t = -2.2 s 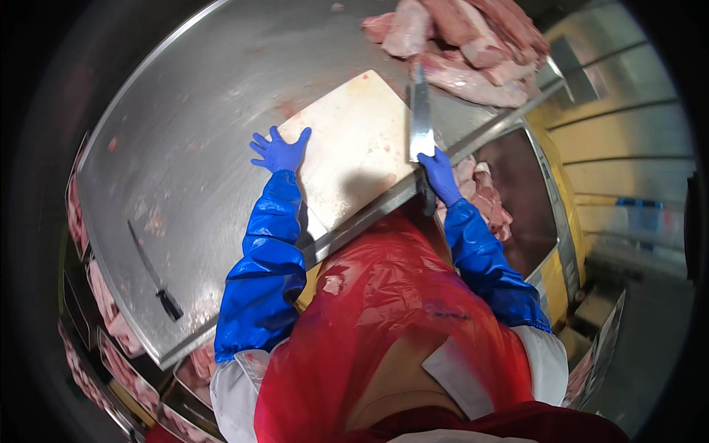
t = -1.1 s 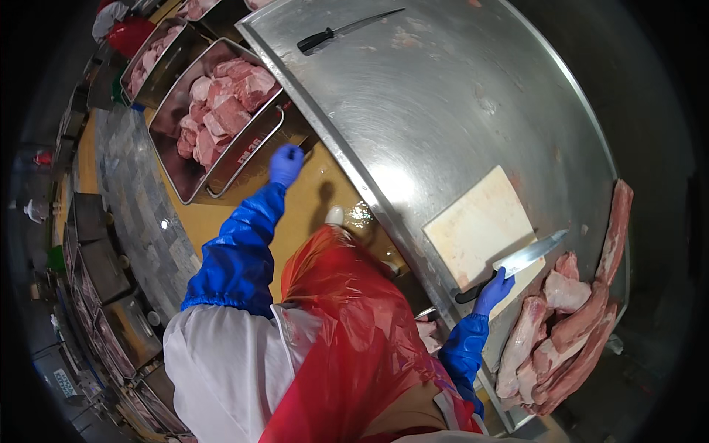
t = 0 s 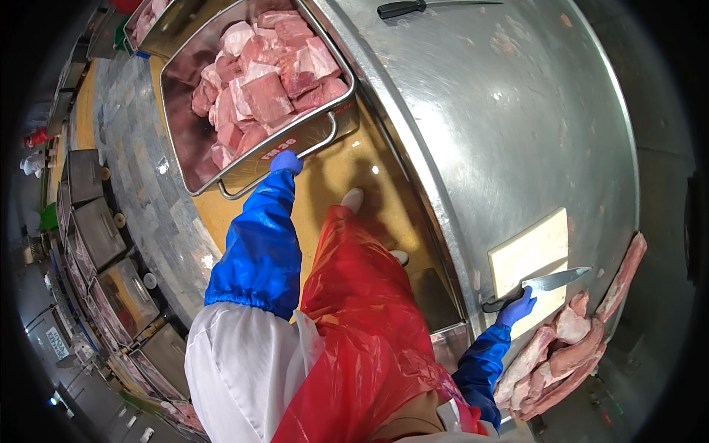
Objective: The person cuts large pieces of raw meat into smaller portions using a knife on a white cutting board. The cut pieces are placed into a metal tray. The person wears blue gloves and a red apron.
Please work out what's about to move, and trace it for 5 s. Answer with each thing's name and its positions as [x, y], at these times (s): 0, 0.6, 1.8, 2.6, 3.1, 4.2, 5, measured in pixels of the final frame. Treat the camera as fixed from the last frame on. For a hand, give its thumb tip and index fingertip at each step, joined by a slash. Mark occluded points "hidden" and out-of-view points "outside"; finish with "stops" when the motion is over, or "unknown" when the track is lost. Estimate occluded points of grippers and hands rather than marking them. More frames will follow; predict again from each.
large black-handled butcher knife: [539, 286] [541, 288] [413, 413] [376, 400] [391, 404] [559, 390] [566, 384]
steel meat cart with red lettering: [260, 100] [267, 144] hidden hidden hidden [339, 172] [339, 172]
steel meat cart, partly filled: [449, 343] [449, 343] [419, 382] [429, 405] [441, 406] [459, 404] [459, 404]
left hand: [303, 160]/[295, 160] [327, 200]/[317, 198] [425, 317]/[441, 316] [428, 357]/[438, 351] [436, 373]/[445, 370] [551, 251]/[562, 234] [600, 317]/[604, 308]
right hand: [529, 288]/[529, 286] [531, 289]/[531, 284] [402, 408]/[401, 405] [376, 395]/[376, 392] [388, 400]/[389, 397] [546, 390]/[546, 389] [559, 384]/[559, 383]

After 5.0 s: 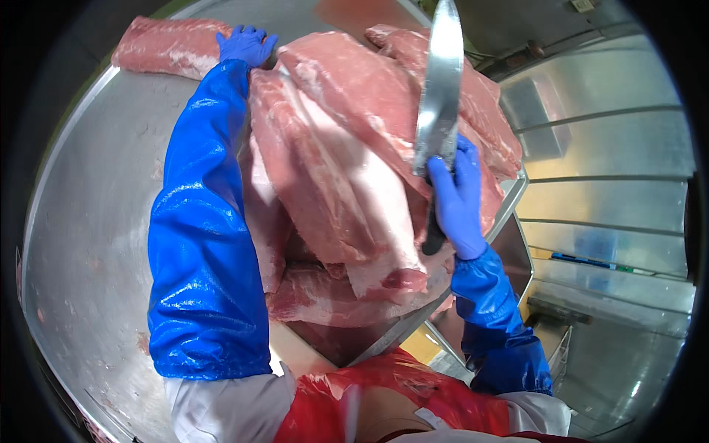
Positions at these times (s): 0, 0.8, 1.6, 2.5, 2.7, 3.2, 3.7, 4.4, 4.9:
large black-handled butcher knife: [439, 116] [429, 93] [178, 377] [175, 398] [226, 414] [312, 360] [270, 401] [309, 383] [299, 395]
long wide pork loin: [183, 48] [126, 195] [161, 391] [164, 380] [187, 387] [243, 389] [250, 388] stops
left hand: [273, 39]/[258, 35] [126, 292]/[97, 270] [211, 436]/[188, 436] [171, 410]/[172, 392] [201, 421]/[176, 406] [266, 427]/[241, 424] [266, 424]/[226, 409] [215, 435]/[197, 424] [218, 427]/[198, 410]
right hand: [432, 162]/[433, 147] [434, 129]/[437, 106] [202, 389]/[194, 375] [182, 407]/[180, 403] [232, 421]/[229, 418] [316, 376]/[311, 365] [300, 418]/[305, 414] [334, 406]/[337, 396] [326, 413]/[333, 404]

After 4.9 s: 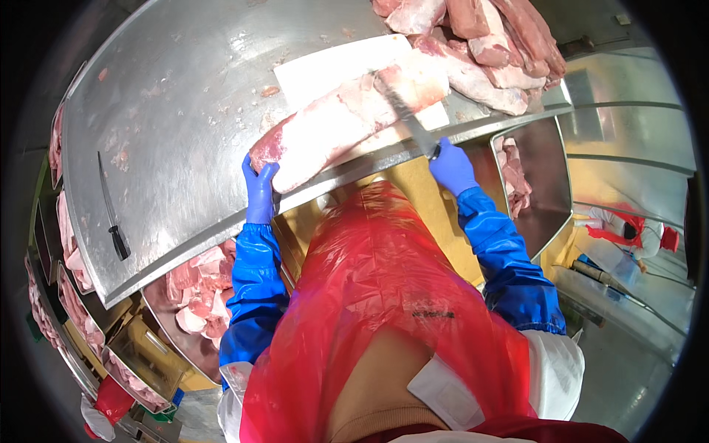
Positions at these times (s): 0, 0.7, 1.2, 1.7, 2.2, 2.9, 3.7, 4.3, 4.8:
large black-handled butcher knife: [410, 120] [419, 114] [416, 103] [412, 101] [399, 83] [400, 89] [401, 107] [355, 80] [340, 128]
long wide pork loin: [349, 120] [352, 114] [353, 111] [348, 114] [366, 102] [378, 97] [369, 98] [335, 116] [336, 113]
left hand: [276, 164]/[255, 150] [271, 167]/[258, 147] [267, 167]/[258, 150] [258, 167]/[243, 154] [328, 142]/[302, 105] [374, 131]/[351, 78] [373, 134]/[356, 80] [272, 140]/[241, 121] [321, 167]/[295, 113]
right hand: [426, 154]/[434, 148] [437, 155]/[438, 148] [438, 141]/[440, 139] [435, 142]/[436, 140] [419, 113]/[424, 107] [425, 133]/[424, 120] [420, 139]/[419, 136] [381, 127]/[388, 126] [371, 165]/[366, 156]

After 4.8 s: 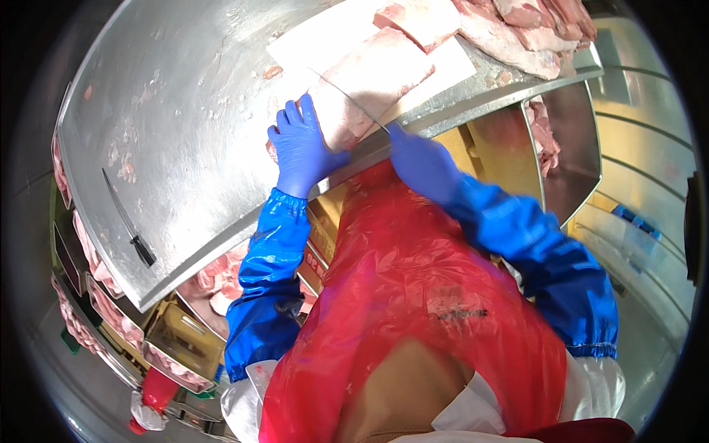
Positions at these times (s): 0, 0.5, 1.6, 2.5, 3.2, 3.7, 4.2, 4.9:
large black-handled butcher knife: [360, 109] [353, 106] [251, 91] outside [273, 159] [365, 35] [559, 73] [503, 32]
short pork loin end piece: [421, 19] [421, 19] [421, 19] [421, 19] [250, 193] hidden hidden hidden
rectangular pork loin piece: hidden [378, 71] [269, 111] hidden hidden hidden hidden hidden
rounded pork loin end piece: hidden [322, 124] [227, 216] hidden hidden hidden hidden hidden
slender pork loin: outside outside outside outside outside outside outside [369, 44]
left hand: [342, 152]/[306, 96] [346, 152]/[305, 98] [234, 187]/[216, 189] [333, 72]/[336, 72] [234, 193]/[226, 195] [266, 167]/[259, 165] outside [315, 44]/[308, 45]
right hand: [398, 148]/[392, 137] [386, 139]/[382, 131] [277, 89]/[271, 87] outside [296, 160]/[290, 164] [389, 55]/[383, 59] [553, 88]/[546, 85] [507, 59]/[502, 62]

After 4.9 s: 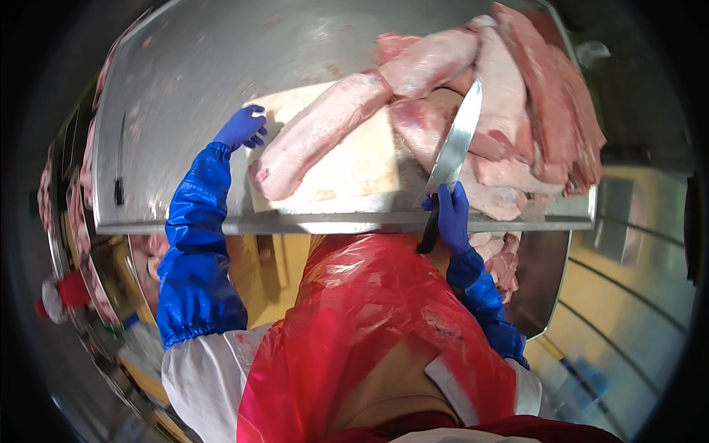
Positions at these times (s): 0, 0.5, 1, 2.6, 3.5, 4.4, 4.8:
large black-handled butcher knife: [452, 157] [283, 115] [287, 122] [249, 183] [484, 185] [305, 141] [291, 126]
slender pork loin: [321, 131] [297, 145] [309, 134] hidden hidden hidden hidden
short fat-covered pork loin: [430, 62] [430, 62] [430, 62] [430, 62] [403, 51] [287, 137] [313, 119]
left hand: [271, 118]/[273, 114] [257, 179]/[236, 158] [283, 182]/[266, 146] [235, 221]/[236, 214] [409, 47]/[409, 41] [290, 175]/[271, 145] [291, 166]/[269, 131]
right hand: [441, 187]/[436, 188] [307, 158]/[311, 153] [309, 162]/[312, 148] [266, 199]/[268, 200] [467, 219]/[465, 214] [336, 175]/[335, 164] [312, 152]/[313, 146]

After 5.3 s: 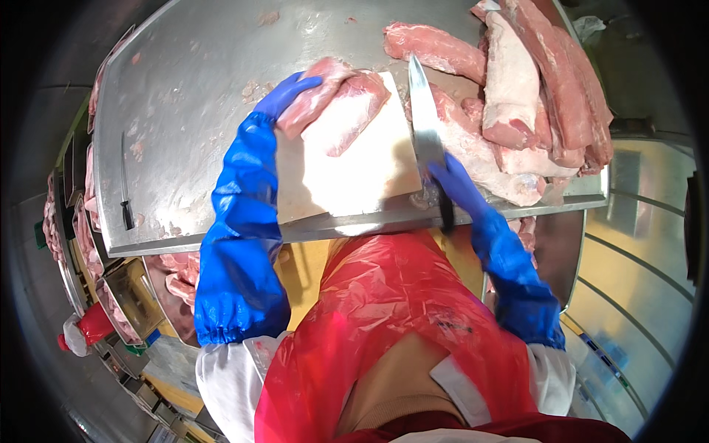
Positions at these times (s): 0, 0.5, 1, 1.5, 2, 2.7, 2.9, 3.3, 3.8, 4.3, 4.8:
large black-handled butcher knife: [428, 135] [281, 156] [211, 217] [535, 182] [511, 184] [432, 150] [420, 107] [316, 137] [304, 121] [466, 182] [468, 176]
short fat-covered pork loin: [314, 96] [248, 232] hidden hidden hidden hidden hidden hidden hidden hidden hidden
long fat-covered pork loin: [482, 155] [482, 155] [482, 155] [482, 155] [482, 174] [323, 168] [320, 157] [311, 154] [282, 176] [268, 163] [260, 153]
pork loin half: hidden hidden hidden hidden hidden hidden hidden hidden [355, 109] [361, 113] [346, 136]
left hand: [313, 80]/[310, 77] [259, 216]/[260, 194] [196, 279]/[201, 274] [436, 175]/[458, 141] [434, 176]/[445, 151] [300, 201]/[287, 157] [310, 187]/[296, 143] [297, 198]/[275, 162] [305, 186]/[293, 158] [373, 137]/[366, 97] [296, 125]/[309, 120]
right hand: [428, 165]/[425, 156] [293, 176]/[285, 166] [235, 230]/[238, 228] [517, 204]/[516, 196] [500, 209]/[496, 200] [427, 161]/[426, 154] [412, 124]/[411, 117] [348, 182]/[353, 177] [334, 154]/[333, 151] [462, 221]/[467, 222] [469, 205]/[471, 205]

